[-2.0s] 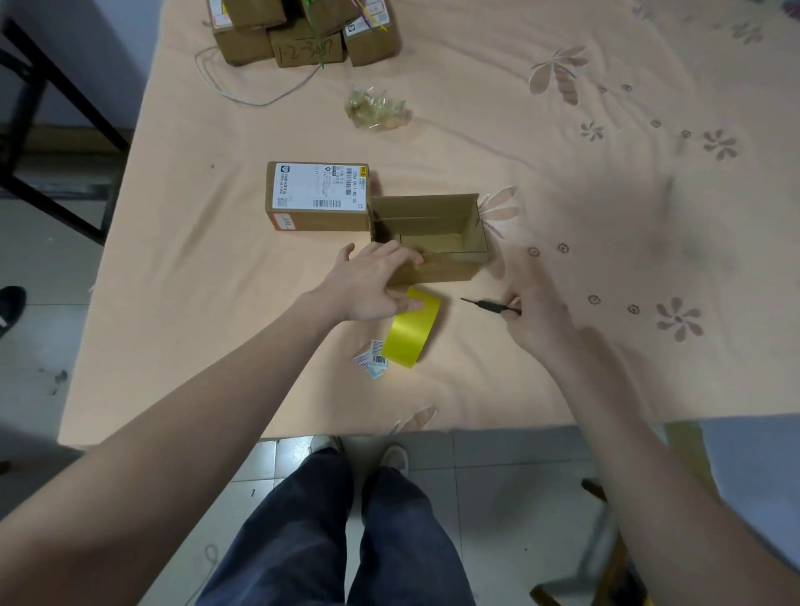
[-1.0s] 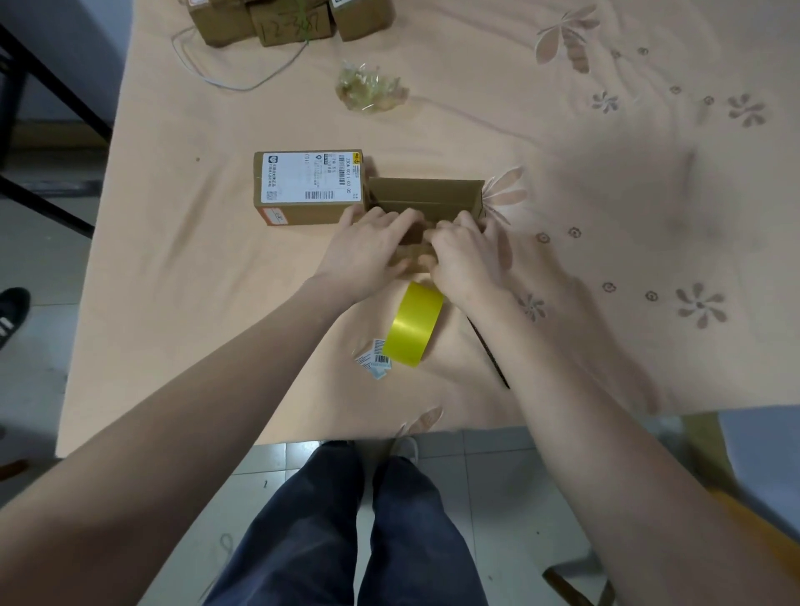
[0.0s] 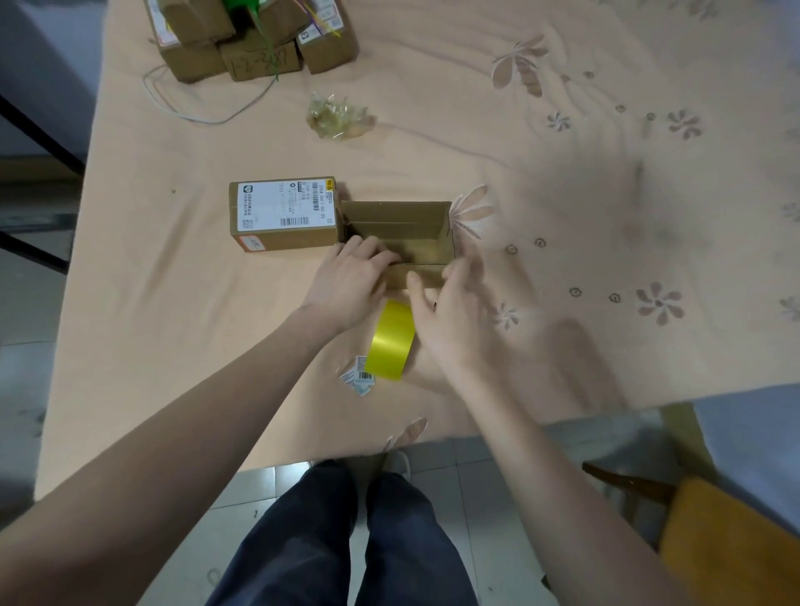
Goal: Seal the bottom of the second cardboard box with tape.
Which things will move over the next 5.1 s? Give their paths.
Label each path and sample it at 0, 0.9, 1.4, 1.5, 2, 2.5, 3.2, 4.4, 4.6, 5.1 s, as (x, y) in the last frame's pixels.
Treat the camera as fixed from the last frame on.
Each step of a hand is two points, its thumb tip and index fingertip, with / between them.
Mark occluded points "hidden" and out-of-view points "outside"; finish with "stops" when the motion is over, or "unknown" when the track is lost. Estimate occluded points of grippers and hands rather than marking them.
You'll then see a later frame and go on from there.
plain brown cardboard box with flaps: (399, 241) (397, 263) (396, 270) (396, 270) (396, 270) (396, 270) (396, 270) (396, 270) (391, 252) (394, 251)
yellow tape roll: (391, 340) (500, 300) (512, 172) (536, 112) hidden hidden hidden (455, 355) (452, 356) (443, 359)
left hand: (382, 272)/(395, 251) (366, 268)/(363, 253) (489, 165)/(465, 72) (511, 115)/outside unknown
right hand: (413, 271)/(445, 273) (500, 291)/(529, 265) (510, 191)/(571, 132) (523, 138)/(609, 61) unknown

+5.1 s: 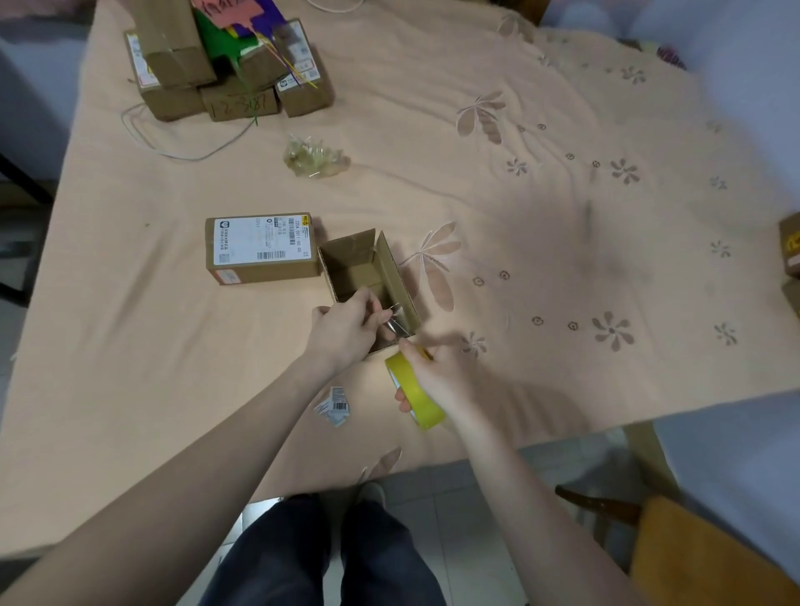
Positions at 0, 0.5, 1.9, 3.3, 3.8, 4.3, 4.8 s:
plain brown cardboard box with flaps: (368, 285) (368, 286) (369, 285) (369, 281) (371, 277) (372, 275) (385, 270)
yellow tape roll: (416, 387) (412, 383) (407, 373) (397, 374) (401, 368) stops
left hand: (385, 304)/(375, 315) (385, 303)/(376, 311) (376, 327)/(398, 318) (389, 302)/(384, 315) (390, 314)/(393, 312) (395, 312)/(387, 305) (393, 306)/(385, 302)
right hand: (398, 340)/(401, 372) (393, 338)/(395, 368) (391, 340)/(390, 361) (389, 330)/(384, 356) (404, 317)/(392, 347) (395, 356)/(391, 359) (396, 334)/(395, 354)

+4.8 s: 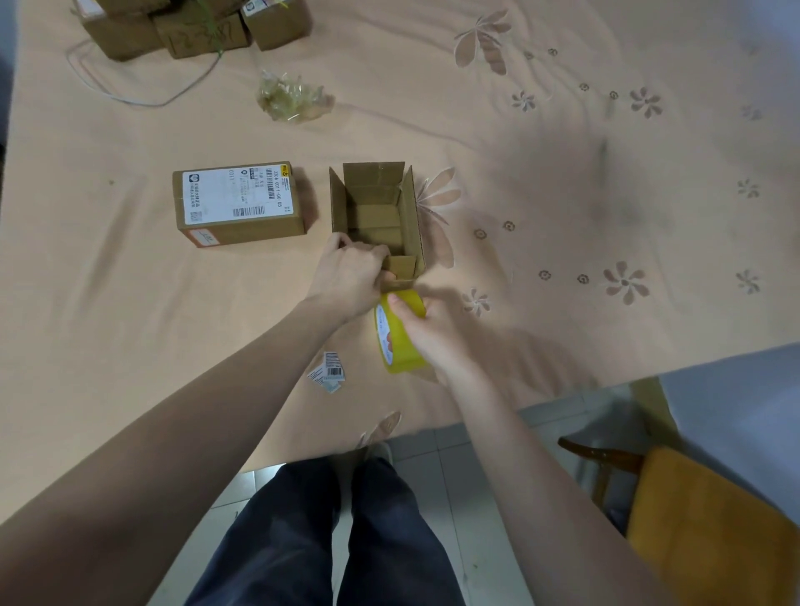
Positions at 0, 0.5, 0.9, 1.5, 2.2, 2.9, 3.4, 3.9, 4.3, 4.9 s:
yellow tape roll: (401, 331) (396, 323) (395, 325) (348, 324) (350, 323) (351, 325) (353, 324) (352, 324) (341, 331) (321, 326)
black utility knife: hidden hidden (439, 347) (478, 312) (388, 299) (387, 305) (399, 310) (427, 326) (432, 337) (431, 337)
left hand: (387, 264)/(378, 260) (382, 257)/(365, 259) (392, 287)/(387, 271) (361, 286)/(366, 259) (358, 286)/(360, 239) (361, 284)/(355, 235) (359, 283)/(356, 233) (362, 285)/(358, 231) (353, 307)/(332, 236) (331, 301)/(311, 237)
right hand: (390, 294)/(390, 315) (416, 269)/(406, 293) (450, 359)/(455, 338) (471, 312)/(465, 313) (391, 286)/(391, 286) (412, 298)/(396, 293) (423, 300)/(398, 292) (431, 320)/(426, 306) (449, 342)/(445, 317) (367, 286)/(377, 254)

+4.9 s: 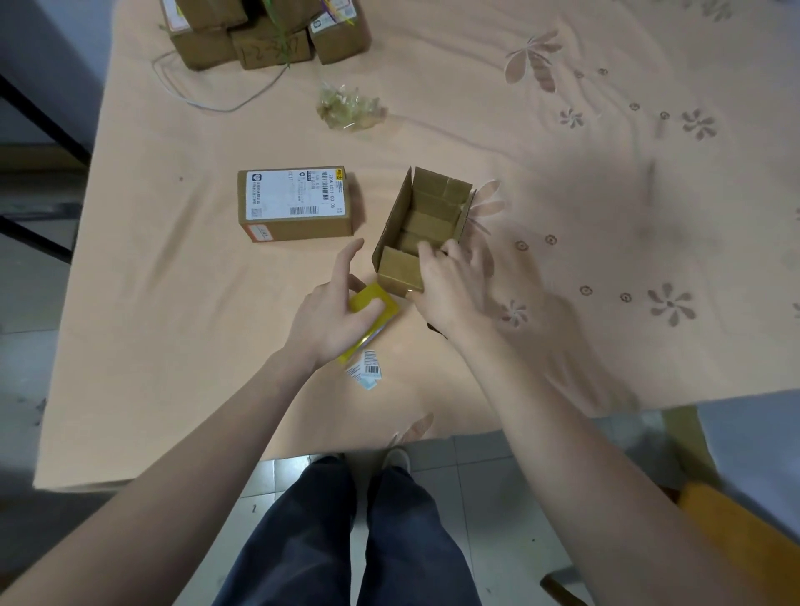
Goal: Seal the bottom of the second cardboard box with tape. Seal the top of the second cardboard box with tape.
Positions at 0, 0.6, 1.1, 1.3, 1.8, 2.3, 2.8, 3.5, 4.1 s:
plain brown cardboard box with flaps: (422, 231) (431, 230) (438, 233) (433, 237) (420, 246) (419, 249) (412, 249) (416, 253) (424, 249)
yellow tape roll: (366, 322) (364, 313) (361, 314) (359, 312) (356, 349) (349, 328) (351, 302) (351, 324) (437, 185)
left hand: (378, 298)/(363, 237) (370, 293)/(358, 231) (369, 292)/(358, 230) (365, 289)/(370, 249) (397, 291)/(396, 249) (390, 275)/(389, 242) (377, 264)/(368, 204) (383, 271)/(357, 210) (458, 126)/outside
right hand: (410, 288)/(422, 258) (430, 285)/(418, 278) (398, 272)/(410, 276) (385, 253)/(396, 252) (475, 231)/(467, 220) (464, 264)/(468, 222) (466, 263)/(453, 224) (451, 274)/(446, 248) (558, 123)/(531, 109)

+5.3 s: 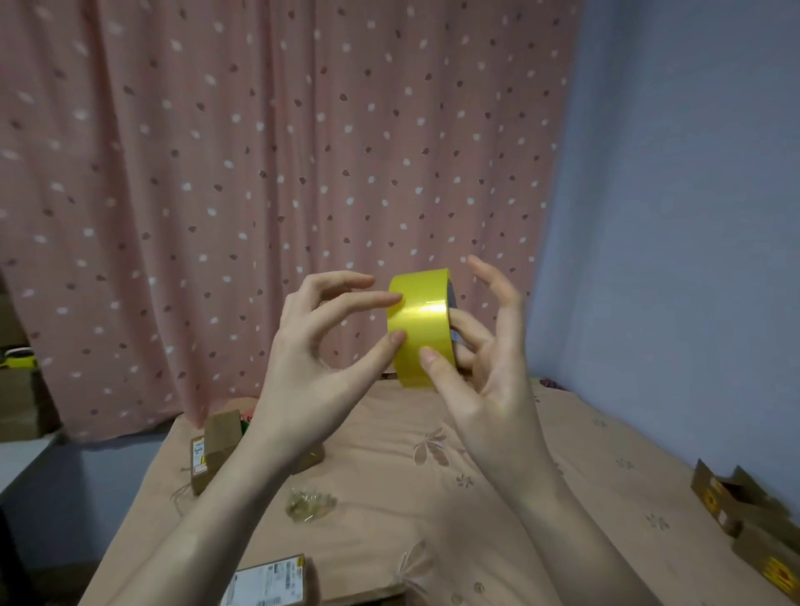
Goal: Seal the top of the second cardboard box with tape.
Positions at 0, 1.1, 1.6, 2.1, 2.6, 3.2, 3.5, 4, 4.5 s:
plain brown cardboard box with flaps: (365, 600) (365, 600) (365, 600) (365, 600) (365, 600) outside outside outside outside
yellow tape roll: (422, 327) (432, 388) (403, 463) (385, 580) (396, 596) (384, 600) (376, 602) (372, 603) (380, 599)
left hand: (403, 332)/(404, 300) (381, 325)/(387, 333) (371, 422)/(370, 409) (344, 559)/(347, 560) (334, 580)/(333, 570) outside/(333, 580) outside/(325, 598) outside outside
right hand: (420, 349)/(458, 264) (406, 379)/(422, 399) (386, 457)/(405, 473) (376, 573)/(407, 592) (369, 574)/(394, 560) (359, 588)/(378, 587) (350, 591)/(375, 594) (347, 583)/(365, 587) (346, 587)/(364, 587)

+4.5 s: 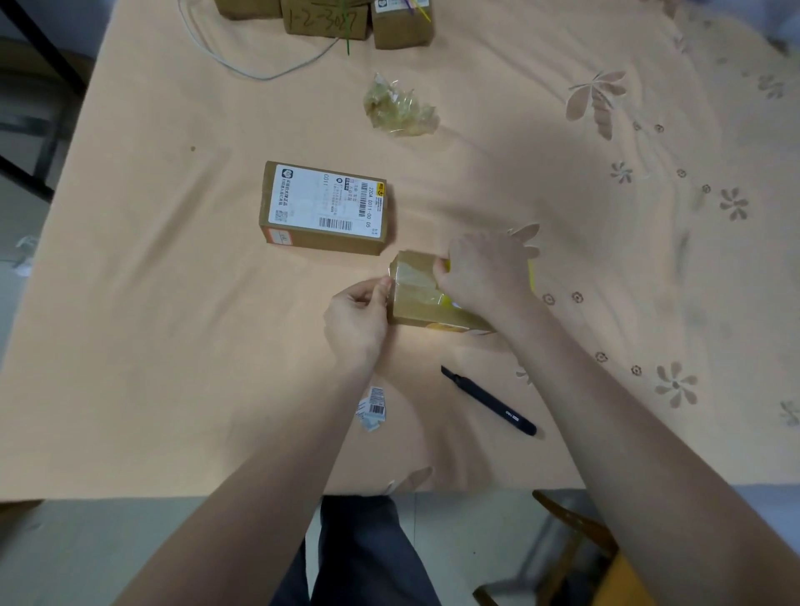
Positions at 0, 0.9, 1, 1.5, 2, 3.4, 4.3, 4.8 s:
plain brown cardboard box with flaps: (440, 294) (443, 296) (443, 297) (466, 300) (469, 304) (471, 301) (464, 295) (465, 294)
yellow tape roll: (481, 282) (484, 281) (485, 282) (487, 289) (487, 287) (540, 353) (537, 353) (551, 356)
left hand: (383, 276)/(392, 282) (422, 326)/(402, 270) (434, 326)/(408, 269) (443, 313)/(427, 248) (444, 324)/(447, 252) (453, 333)/(456, 261) (498, 374)/(506, 303) (506, 374)/(523, 302)
right hand: (441, 251)/(461, 258) (434, 249)/(450, 249) (435, 249)/(451, 249) (464, 242)/(498, 269) (502, 256)/(503, 290) (514, 321)/(548, 331) (512, 318)/(542, 329) (572, 331)/(554, 338)

